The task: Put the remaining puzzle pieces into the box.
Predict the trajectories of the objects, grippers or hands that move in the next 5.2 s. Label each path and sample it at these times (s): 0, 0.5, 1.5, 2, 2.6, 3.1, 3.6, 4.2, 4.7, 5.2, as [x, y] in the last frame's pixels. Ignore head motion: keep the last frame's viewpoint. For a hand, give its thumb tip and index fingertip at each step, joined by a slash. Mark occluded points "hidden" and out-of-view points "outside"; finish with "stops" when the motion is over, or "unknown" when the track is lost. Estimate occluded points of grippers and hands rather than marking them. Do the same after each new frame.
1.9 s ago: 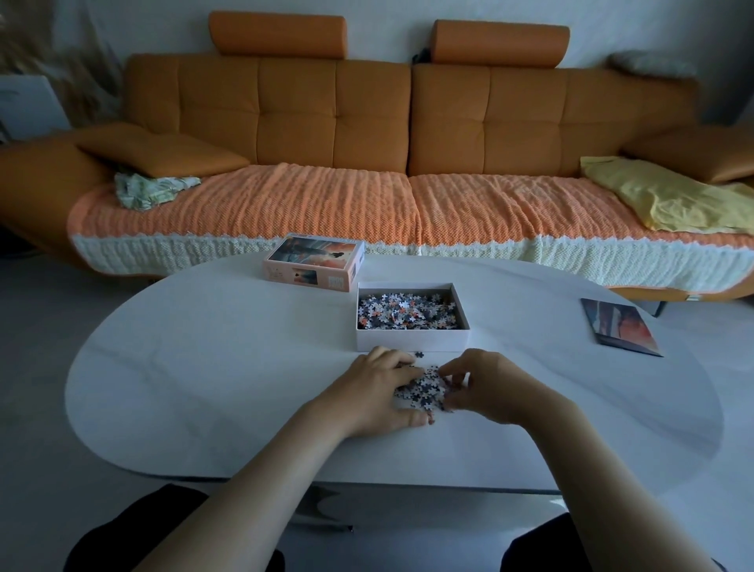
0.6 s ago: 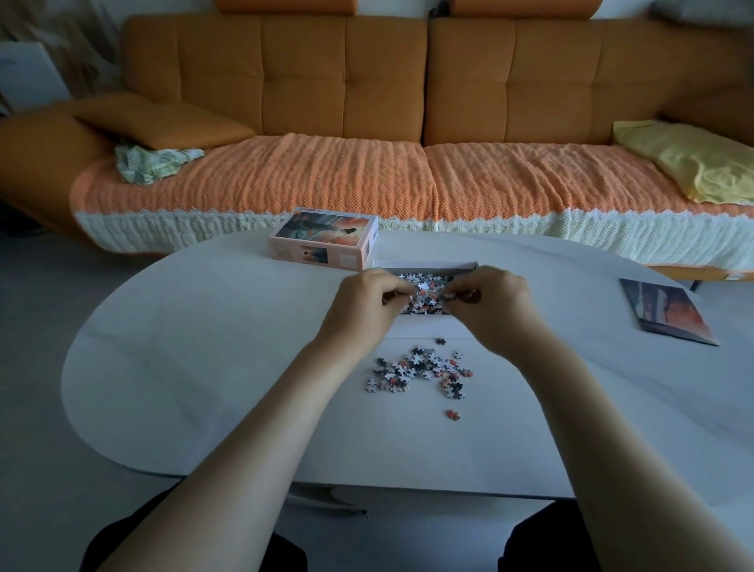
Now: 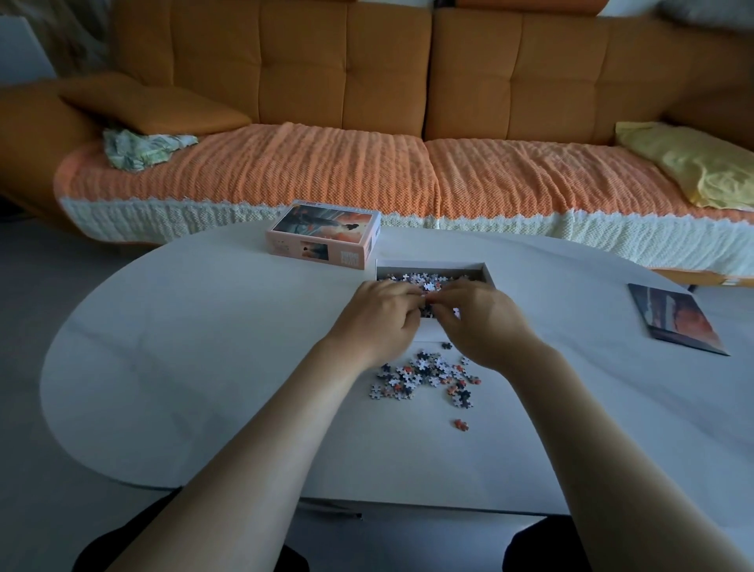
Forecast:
loose jigsaw puzzle pieces: [426, 375] [426, 375] [446, 377] [444, 371] [433, 348] [425, 374] [425, 374] [425, 374] [425, 374] [438, 384]
left hand: [416, 303]/[428, 295] [406, 357]/[411, 331] [438, 390]/[439, 337] [442, 383]/[447, 365] [426, 353]/[435, 347] [419, 284]/[433, 278] [405, 306]/[416, 302] [412, 323]/[423, 288] [397, 313]/[418, 291] [427, 369]/[437, 351]
right hand: [439, 301]/[426, 301] [462, 339]/[431, 336] [456, 403]/[454, 342] [443, 383]/[443, 367] [439, 350]/[431, 349] [437, 292]/[420, 281] [432, 315]/[420, 314] [421, 318]/[435, 287] [446, 314]/[426, 302] [471, 370]/[439, 365]

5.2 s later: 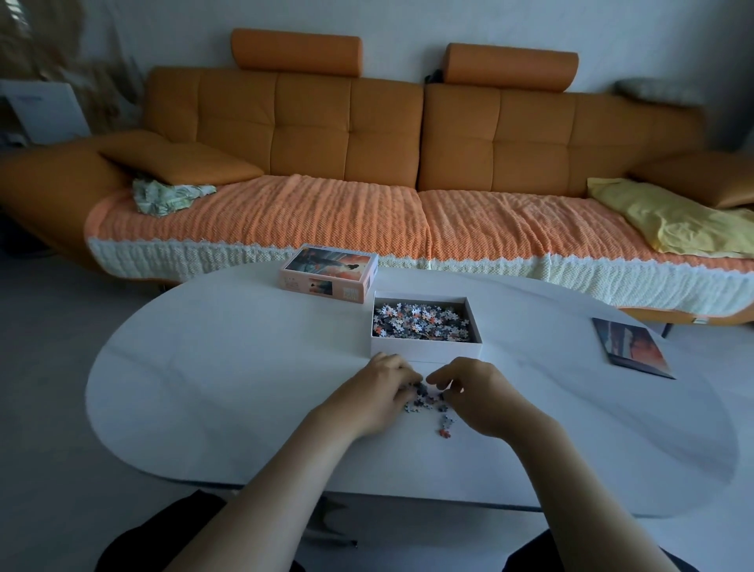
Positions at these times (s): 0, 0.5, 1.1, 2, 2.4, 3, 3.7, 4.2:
loose jigsaw puzzle pieces: [425, 399] [423, 398] [412, 394] [415, 388] [411, 378] [414, 316] [417, 391] [419, 390]
left hand: [416, 385]/[425, 371] [412, 400]/[421, 373] [404, 393]/[412, 362] [413, 400]/[418, 391] [410, 380]/[413, 378] [398, 321]/[417, 308] [397, 386]/[406, 367] [404, 395]/[405, 383]
right hand: [453, 387]/[426, 382] [432, 409]/[433, 394] [433, 398]/[425, 377] [415, 409]/[412, 393] [422, 387]/[419, 389] [427, 317]/[415, 310] [422, 371]/[408, 360] [423, 396]/[424, 380]

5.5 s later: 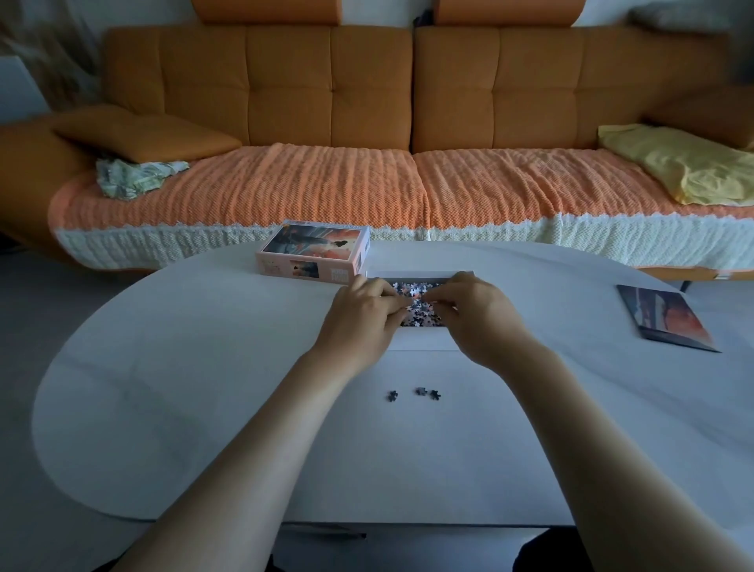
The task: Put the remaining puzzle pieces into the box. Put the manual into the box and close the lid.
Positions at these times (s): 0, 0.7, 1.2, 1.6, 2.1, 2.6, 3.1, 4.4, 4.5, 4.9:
folded picture manual: [667, 317] [667, 317] [667, 317] [667, 317] [667, 317] [667, 317] [596, 333] [435, 301] [429, 298] [387, 290]
left hand: [405, 309]/[410, 298] [400, 396]/[398, 391] [406, 316]/[398, 315] [409, 311]/[412, 291] [415, 319]/[409, 281] [578, 315]/[574, 284] [607, 352]/[593, 315] [394, 307]/[410, 294] [404, 323]/[412, 305] [380, 279]/[380, 261]
right hand: [438, 301]/[421, 298] [427, 390]/[415, 376] [438, 315]/[433, 314] [411, 314]/[410, 302] [441, 304]/[436, 294] [599, 325]/[622, 298] [608, 355]/[618, 320] [445, 310]/[425, 288] [433, 314]/[422, 288] [410, 300]/[407, 274]

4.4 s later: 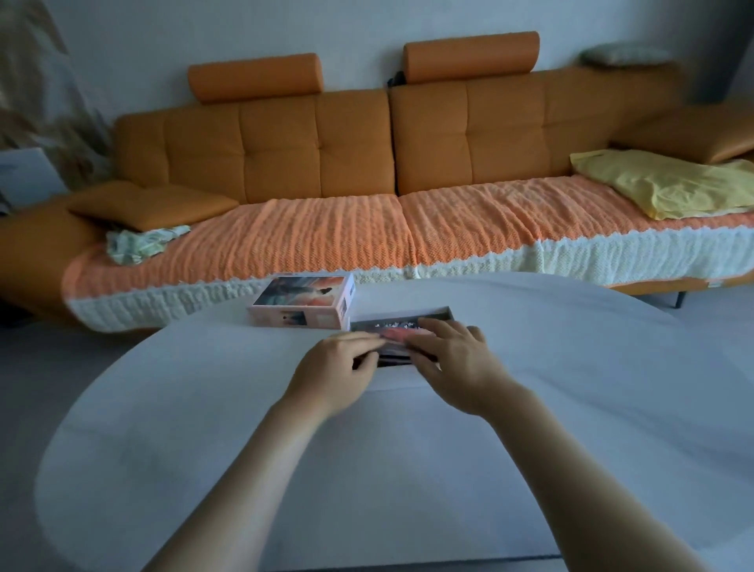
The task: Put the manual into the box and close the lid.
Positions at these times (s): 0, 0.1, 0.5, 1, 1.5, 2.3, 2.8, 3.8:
folded picture manual: [397, 343] [392, 341] [350, 337] [350, 337] [350, 337] hidden hidden hidden
pink illustrated puzzle box lid: [303, 298] [303, 298] [303, 298] [303, 298] [331, 290] [404, 332] [405, 335] [404, 348]
left hand: [370, 350]/[385, 336] [380, 364]/[388, 345] [355, 325]/[356, 307] [279, 310]/[256, 292] [299, 314]/[278, 289] [367, 372]/[351, 324] [373, 372]/[354, 338] [378, 344]/[359, 311]
right hand: [417, 349]/[397, 329] [406, 354]/[395, 329] [383, 342]/[382, 317] [301, 326]/[316, 295] [354, 307]/[349, 271] [446, 363]/[446, 325] [437, 370]/[447, 337] [423, 348]/[428, 317]

